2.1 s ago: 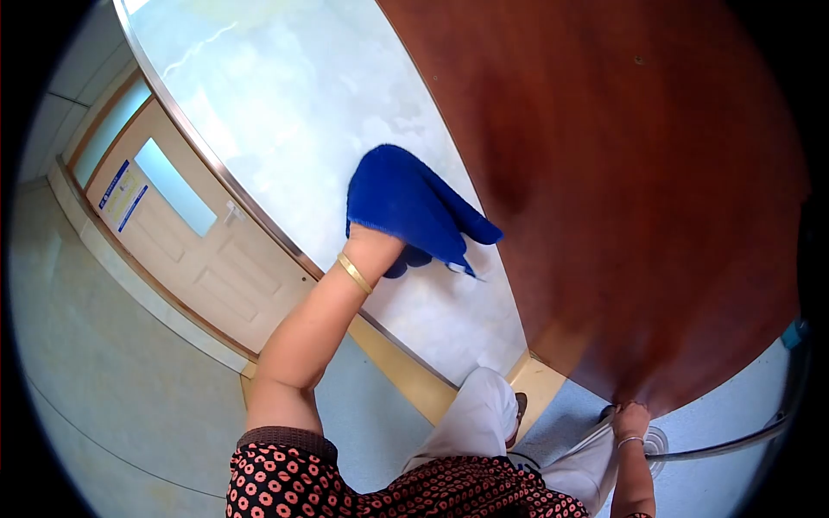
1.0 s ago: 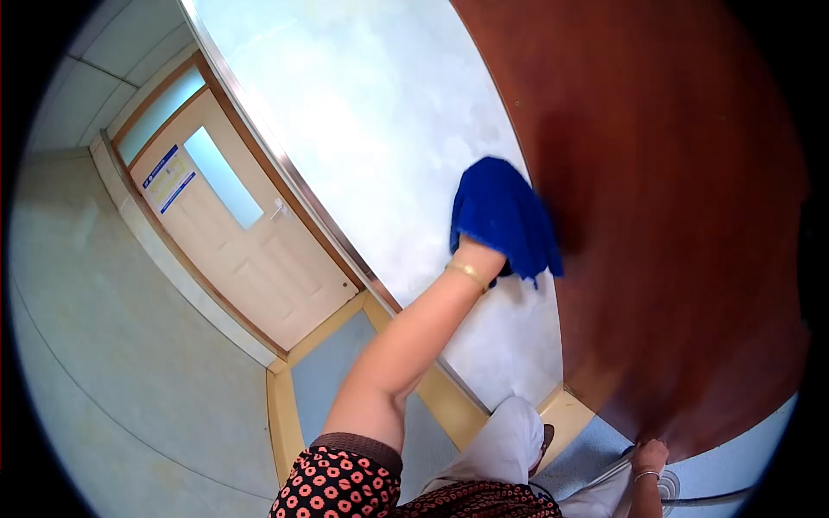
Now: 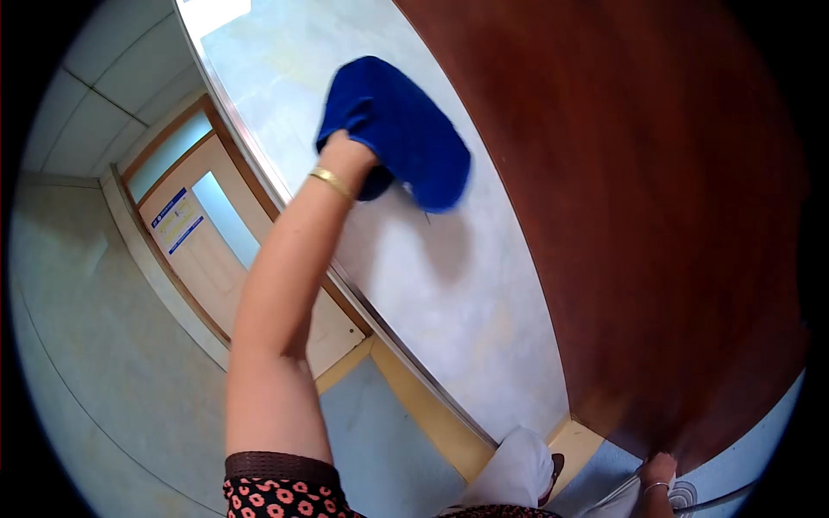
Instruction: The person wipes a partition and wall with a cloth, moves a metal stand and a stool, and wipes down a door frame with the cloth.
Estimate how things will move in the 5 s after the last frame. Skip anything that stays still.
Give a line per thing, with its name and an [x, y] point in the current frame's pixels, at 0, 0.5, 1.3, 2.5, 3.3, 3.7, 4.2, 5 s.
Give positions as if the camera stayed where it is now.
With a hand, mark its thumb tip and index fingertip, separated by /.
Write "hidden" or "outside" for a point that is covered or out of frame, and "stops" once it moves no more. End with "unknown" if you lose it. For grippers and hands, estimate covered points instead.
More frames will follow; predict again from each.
blue cloth: [392, 129] [493, 195] [533, 262] [643, 255] [687, 166] [763, 312] [660, 365] [771, 305]
left hand: [405, 122]/[399, 82] [480, 177]/[467, 142] [547, 276]/[542, 252] [669, 250]/[663, 219] [718, 129]/[705, 99] [793, 289]/[797, 265] [669, 376]/[683, 359] [791, 305]/[804, 269]
right hand: [649, 458]/[653, 459] [649, 464]/[652, 466] [651, 488]/[655, 488] [669, 476]/[674, 480] stops

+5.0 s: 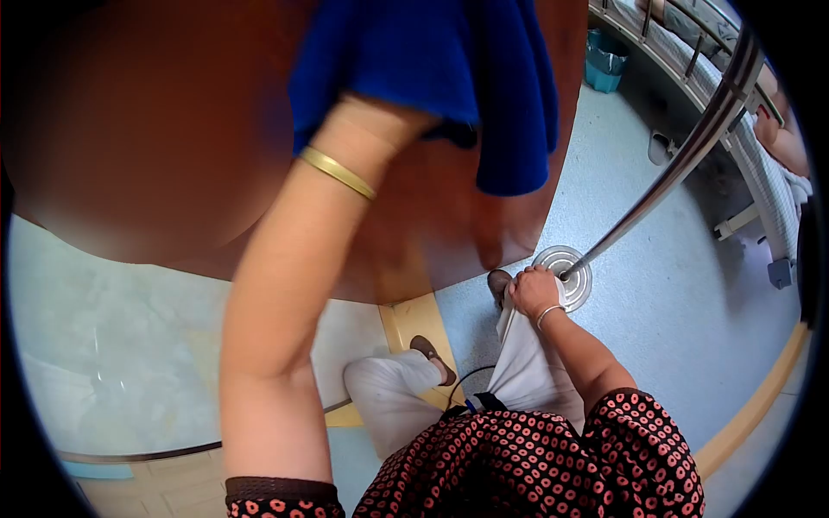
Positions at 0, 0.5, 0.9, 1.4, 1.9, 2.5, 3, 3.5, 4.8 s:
blue cloth: [434, 71] [384, 235] [297, 67] [486, 151] [478, 229] [391, 276] [390, 273] [534, 196] [426, 275]
left hand: [476, 46]/outside [407, 244]/[409, 218] [272, 51]/[255, 17] [539, 160]/[541, 135] [516, 231]/[518, 220] [393, 273]/[396, 268] [413, 270]/[418, 267] [572, 200]/[579, 198] [444, 276]/[454, 269]

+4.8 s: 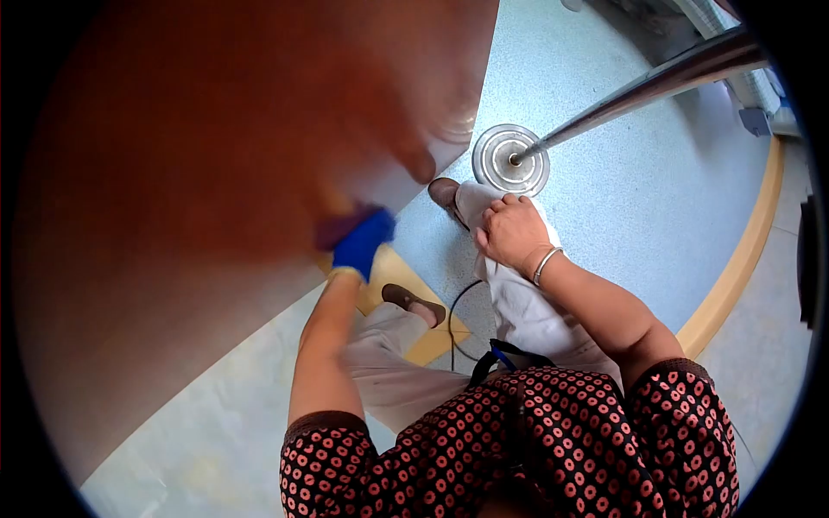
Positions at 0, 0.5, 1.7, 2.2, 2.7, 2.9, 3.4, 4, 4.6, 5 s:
blue cloth: [363, 240] [446, 159] [227, 332] [249, 336] [156, 479] [124, 504] [263, 371] [173, 465] hidden hidden
left hand: [384, 231]/[391, 216] [475, 153]/[495, 138] [215, 346]/[203, 335] [247, 306]/[246, 301] [149, 433]/[137, 426] [106, 439]/[91, 428] [293, 350]/[277, 339] [383, 385]/[370, 375] [399, 390]/[386, 378] [398, 393]/[388, 383]
right hand: [482, 228]/[496, 222] [486, 224]/[499, 220] [477, 224]/[489, 215] [478, 224]/[487, 216] [475, 226]/[481, 216] [475, 227]/[480, 216] [346, 367]/[313, 367] [171, 463]/[138, 466] unknown

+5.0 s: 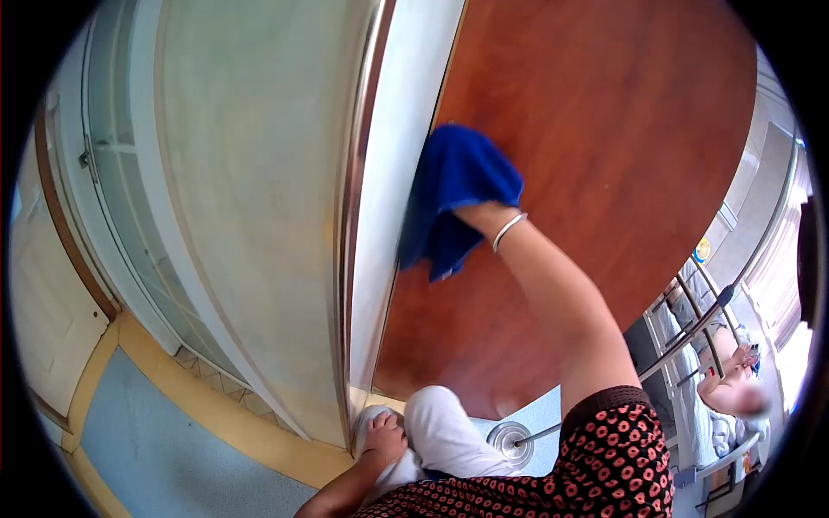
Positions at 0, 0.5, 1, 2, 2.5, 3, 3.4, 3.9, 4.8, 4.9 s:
blue cloth: [451, 192] [490, 131] [643, 74] [690, 87] [585, 188] [646, 102] [709, 162] [606, 193] [695, 182] [684, 210]
left hand: [405, 436]/[400, 430] [405, 434]/[397, 419] [402, 428]/[385, 407] [406, 419]/[391, 401] [411, 423]/[396, 404] [409, 418]/[394, 400] stops
right hand: [442, 165]/[442, 151] [502, 95]/[501, 78] [630, 40]/[641, 42] [672, 53]/[676, 46] [586, 175]/[583, 147] [675, 80]/[680, 68] [700, 134]/[705, 122] [603, 198]/[608, 177] [703, 157]/[704, 145] [691, 180]/[696, 167]

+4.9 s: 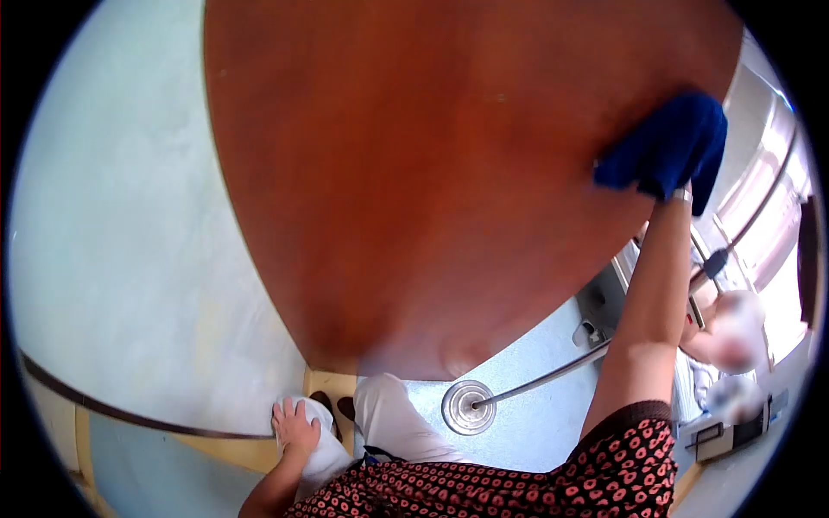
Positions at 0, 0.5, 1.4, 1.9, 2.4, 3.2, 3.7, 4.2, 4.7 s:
blue cloth: [670, 146] [484, 287] [213, 354] [224, 343] [249, 332] [289, 338] [321, 336] [306, 420] [247, 349]
left hand: [315, 419]/[300, 400] [313, 420]/[300, 403] [112, 410]/[71, 371] [142, 378]/[84, 363] [137, 377]/[91, 365] [215, 429]/[198, 410] outside/[265, 516] [277, 512]/[262, 509] [281, 509]/[266, 507]
right hand: [681, 102]/[687, 84] [469, 241]/[475, 208] [177, 365]/[163, 331] [190, 358]/[178, 323] [216, 338]/[207, 315] [279, 320]/[285, 309] [304, 333]/[305, 330] [280, 429]/[286, 426] [229, 392]/[223, 372]

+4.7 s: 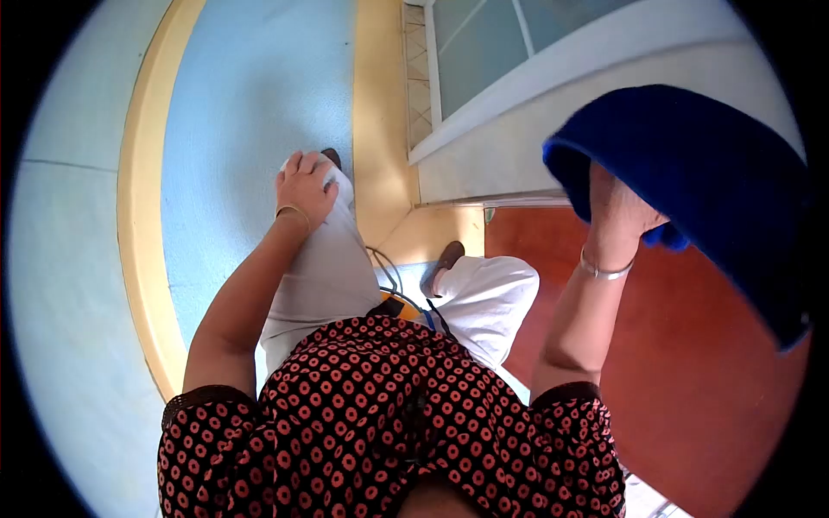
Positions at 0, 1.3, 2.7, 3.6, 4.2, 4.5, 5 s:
blue cloth: [693, 175] [450, 182] [444, 173] [464, 154] [466, 139] [495, 115] [475, 135]
left hand: [331, 183]/[326, 162] [419, 222]/[415, 221] [420, 201]/[419, 206] [434, 199]/[432, 205] [426, 175]/[427, 180] [422, 161]/[422, 167] [426, 172]/[425, 179]
right hand: [604, 125]/[630, 119] [415, 162]/[416, 174] [430, 186]/[436, 190] [471, 160]/[470, 157] [481, 139]/[482, 138] [515, 113]/[510, 115] [490, 137]/[486, 136]

